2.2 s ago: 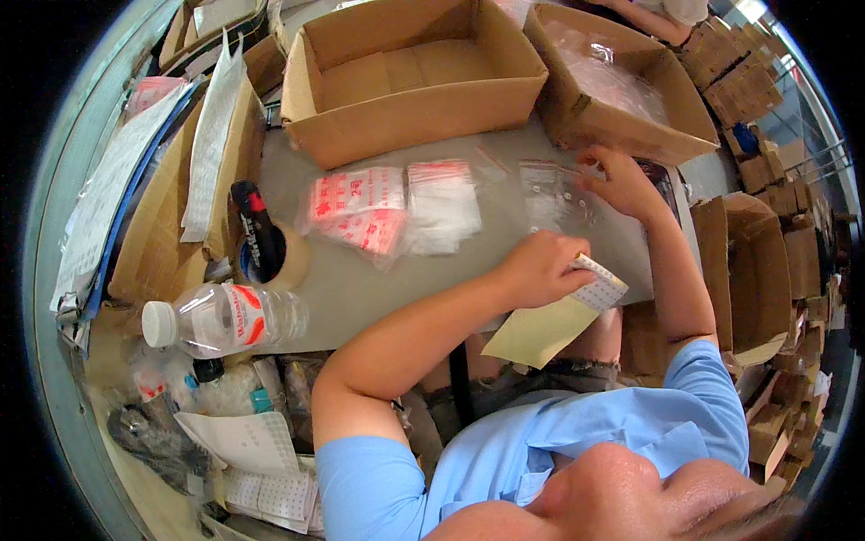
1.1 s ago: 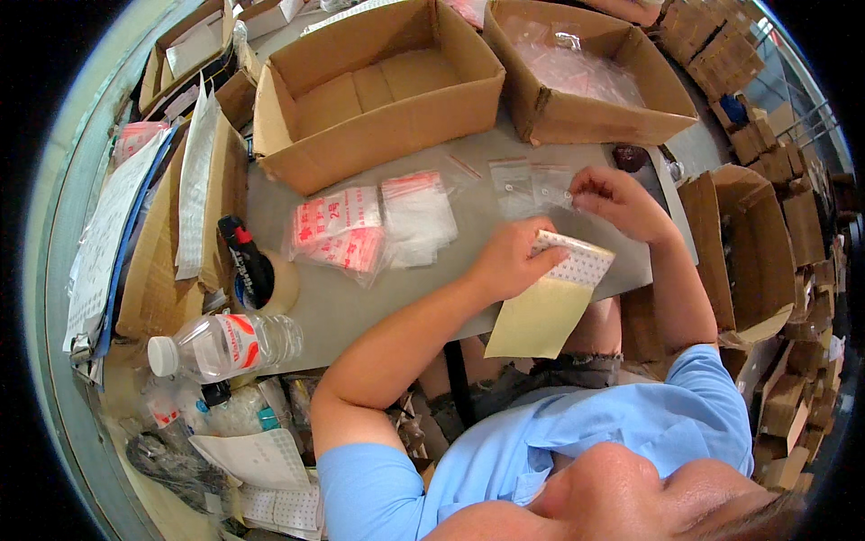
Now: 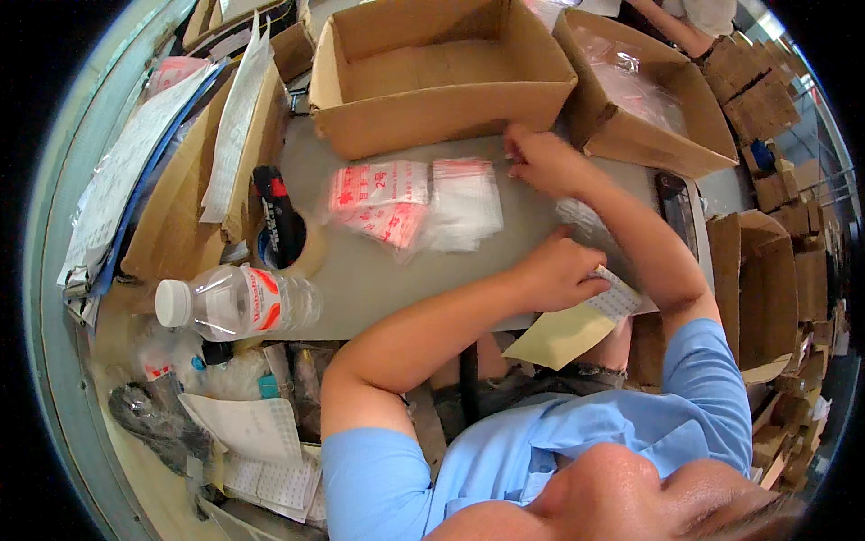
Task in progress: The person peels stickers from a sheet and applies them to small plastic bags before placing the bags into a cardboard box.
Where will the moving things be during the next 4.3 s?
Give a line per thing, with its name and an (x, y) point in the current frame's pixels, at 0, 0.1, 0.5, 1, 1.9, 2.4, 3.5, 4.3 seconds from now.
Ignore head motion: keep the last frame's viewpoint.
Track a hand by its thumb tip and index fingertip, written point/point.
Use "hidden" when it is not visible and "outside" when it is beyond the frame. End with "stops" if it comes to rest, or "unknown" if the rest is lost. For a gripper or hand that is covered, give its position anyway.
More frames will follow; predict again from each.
bunch of small clear zip bags: (581, 216) (581, 216) (581, 216) (581, 216) (581, 216) (595, 214) (643, 73) hidden
left hand: (606, 286)/(592, 278) (607, 285)/(595, 276) (605, 283)/(593, 273) (605, 302)/(600, 289) (604, 303)/(597, 291) (603, 315)/(595, 302) (595, 320)/(594, 308) (597, 333)/(594, 319)
right hand: (517, 171)/(518, 153) (539, 172)/(541, 150) (476, 188)/(473, 173) (507, 173)/(499, 155) (521, 182)/(515, 173) (596, 205)/(596, 164) (647, 72)/(652, 58) (497, 213)/(509, 200)

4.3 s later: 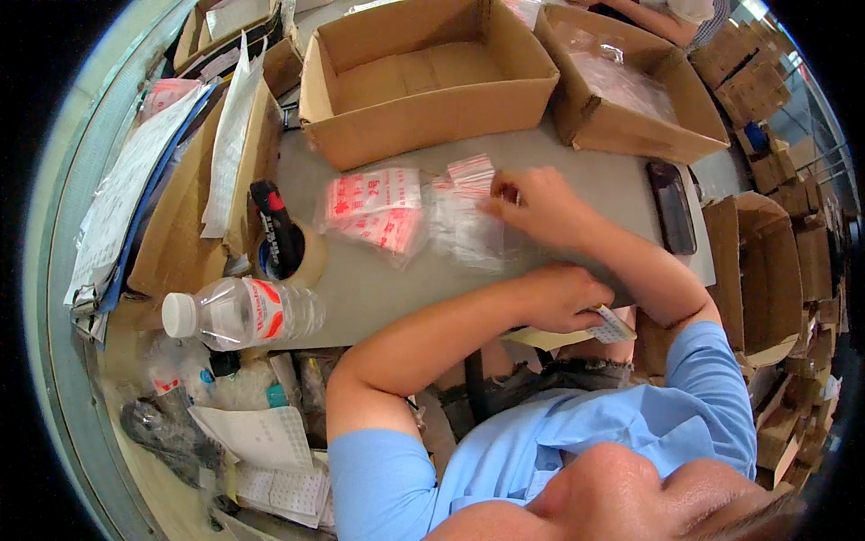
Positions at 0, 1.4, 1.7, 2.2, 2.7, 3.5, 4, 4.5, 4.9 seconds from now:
yellow sticker sheet: (574, 334) (582, 320) (583, 319) (576, 319) (588, 285) (579, 305) (579, 308) (583, 325) (578, 330)
bunch of small clear zip bags: (480, 230) (541, 194) (539, 186) (543, 186) (581, 195) stops
left hand: (598, 325)/(593, 311) (597, 291)/(591, 282) (597, 290)/(591, 279) (594, 281)/(585, 272) (588, 240)/(579, 233) (594, 258)/(582, 248) (596, 260)/(579, 254) (601, 305)/(591, 296) (598, 310)/(593, 303)
right hand: (489, 213)/(500, 199) (553, 164)/(547, 160) (552, 167)/(547, 153) (552, 167)/(548, 147) (612, 224)/(604, 212) (606, 257)/(610, 245) (605, 259)/(607, 245) (606, 218)/(601, 199) (596, 214)/(587, 190)

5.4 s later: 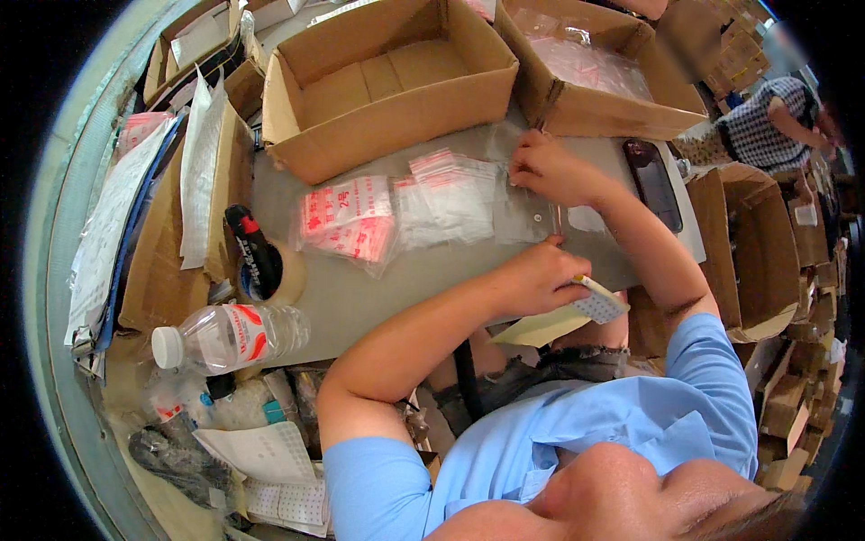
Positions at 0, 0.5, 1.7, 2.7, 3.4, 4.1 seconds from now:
yellow sticker sheet: (564, 316) (569, 291) (556, 318) (559, 325) (561, 320) (565, 308)
bunch of small clear zip bags: (527, 203) (526, 189) (527, 200) (539, 215) (599, 44) hidden
left hand: (580, 298)/(577, 290) (580, 248)/(567, 240) (583, 294)/(577, 286) (581, 311)/(581, 302) (583, 299)/(580, 289) (578, 281)/(574, 272)
right hand: (519, 185)/(524, 175) (571, 234)/(573, 217) (548, 167)/(557, 149) (550, 210)/(554, 190) (599, 55)/(617, 33) (531, 174)/(509, 151)

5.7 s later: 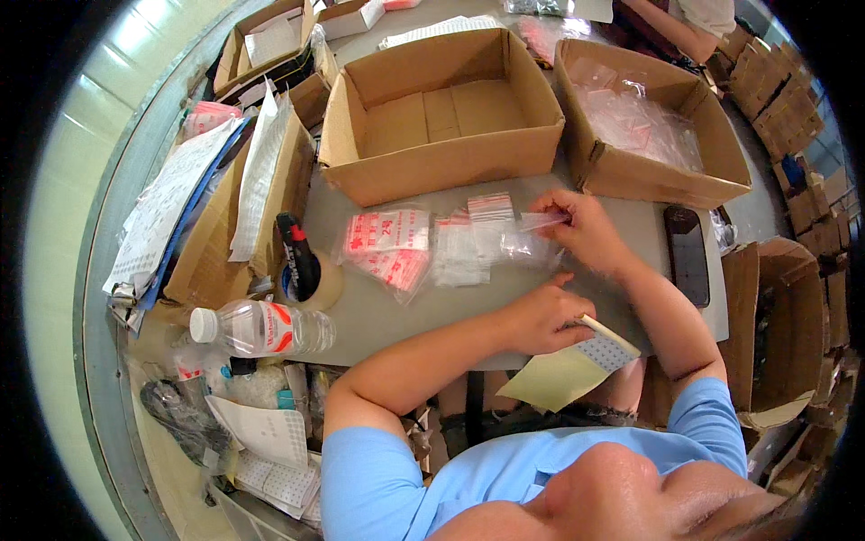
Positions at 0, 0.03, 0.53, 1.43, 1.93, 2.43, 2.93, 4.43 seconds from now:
yellow sticker sheet: (569, 368) (569, 367) (569, 367) (568, 368) (568, 367) (576, 355) (568, 347) (574, 292)
bunch of small clear zip bags: (524, 241) (537, 240) (537, 236) (543, 238) (545, 239) (543, 232) (543, 223) hidden
left hand: (586, 338)/(585, 329) (586, 339)/(585, 329) (586, 338)/(585, 328) (589, 337)/(587, 332) (588, 337)/(587, 330) (589, 324)/(588, 315) (581, 301)/(575, 293) (550, 237)/(547, 246)
right hand: (539, 228)/(543, 219) (541, 225)/(548, 220) (548, 203)/(550, 202) (549, 208)/(561, 215) (546, 210)/(547, 211) (550, 205)/(553, 210) (562, 202)/(565, 184) (596, 246)/(589, 220)

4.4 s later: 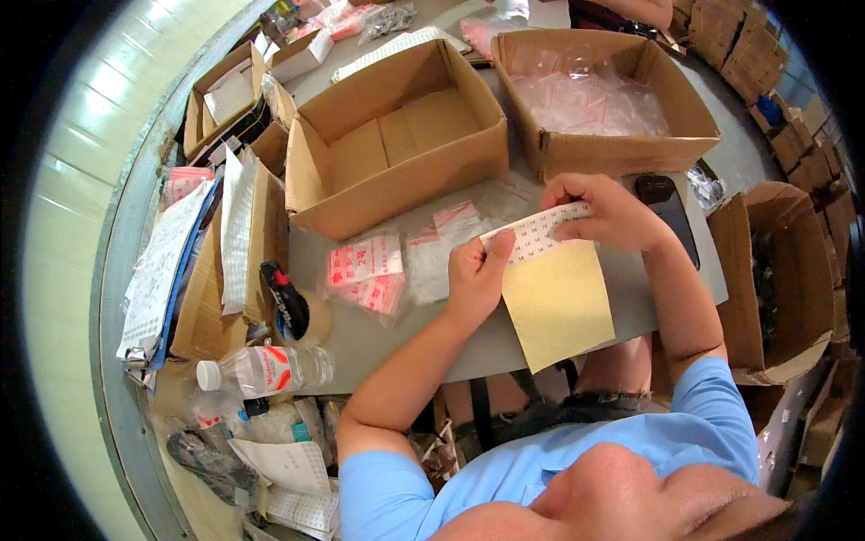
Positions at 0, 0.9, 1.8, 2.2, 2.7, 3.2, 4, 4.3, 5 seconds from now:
yellow sticker sheet: (551, 287) (541, 292) (530, 301) (534, 346) (527, 378) (529, 379) (533, 369) (552, 332) (547, 327)
left hand: (517, 237)/(518, 246) (519, 238)/(518, 233) (520, 241)/(512, 251) (557, 293)/(549, 295) (564, 345)/(563, 340) (569, 350)/(567, 341) (567, 334)/(564, 326) (557, 298)/(552, 291) (533, 261)/(524, 264)
right hand: (565, 236)/(552, 212) (553, 230)/(559, 227) (563, 231)/(564, 223) (590, 216)/(586, 208) (597, 226)/(592, 204) (576, 225)/(578, 210) (576, 251)/(578, 220) (564, 244)/(560, 227) (553, 259)/(552, 247)

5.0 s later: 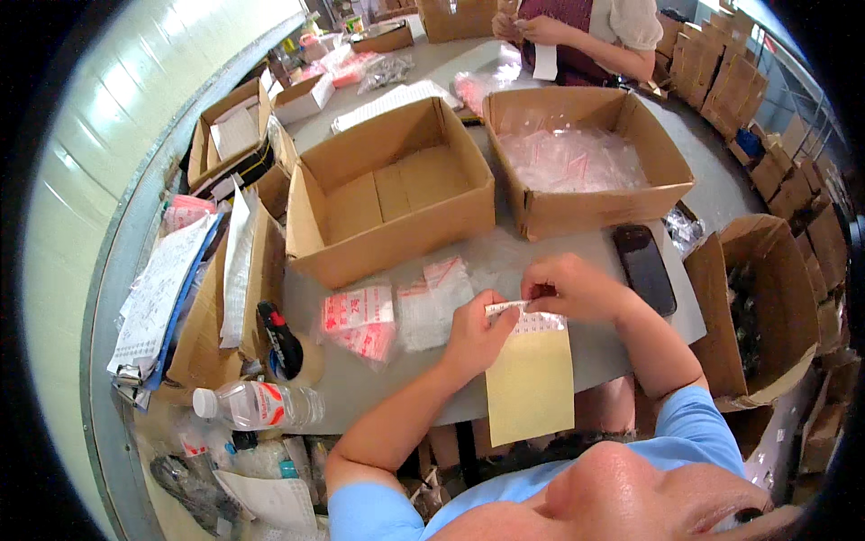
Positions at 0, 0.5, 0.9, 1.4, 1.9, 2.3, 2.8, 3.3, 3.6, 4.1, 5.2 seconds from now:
yellow sticker sheet: (530, 372) (529, 366) (525, 367) (520, 415) (522, 396) (522, 404) (528, 407) (527, 410) (525, 407) (522, 422) (519, 419)
bunch of small clear zip bags: (503, 268) (503, 268) (503, 268) (503, 268) (503, 268) (503, 268) (502, 296) (530, 291) (517, 287) (513, 264) (568, 161)
left hand: (517, 311)/(508, 315) (514, 308)/(505, 312) (515, 308)/(503, 317) (558, 369)/(540, 369) (541, 335)/(530, 338) (550, 344)/(539, 345) (553, 344)/(542, 342) (556, 348)/(546, 344) (557, 350)/(547, 344) (566, 392)/(557, 382) (561, 387)/(552, 376)
right hand: (535, 309)/(534, 298) (533, 305)/(531, 296) (540, 306)/(537, 298) (523, 292)/(505, 274) (527, 278)/(514, 256) (523, 260)/(517, 231) (483, 293)/(483, 282) (581, 324)/(577, 285) (545, 322)/(514, 275) (515, 301)/(515, 272) (574, 224)/(563, 193)

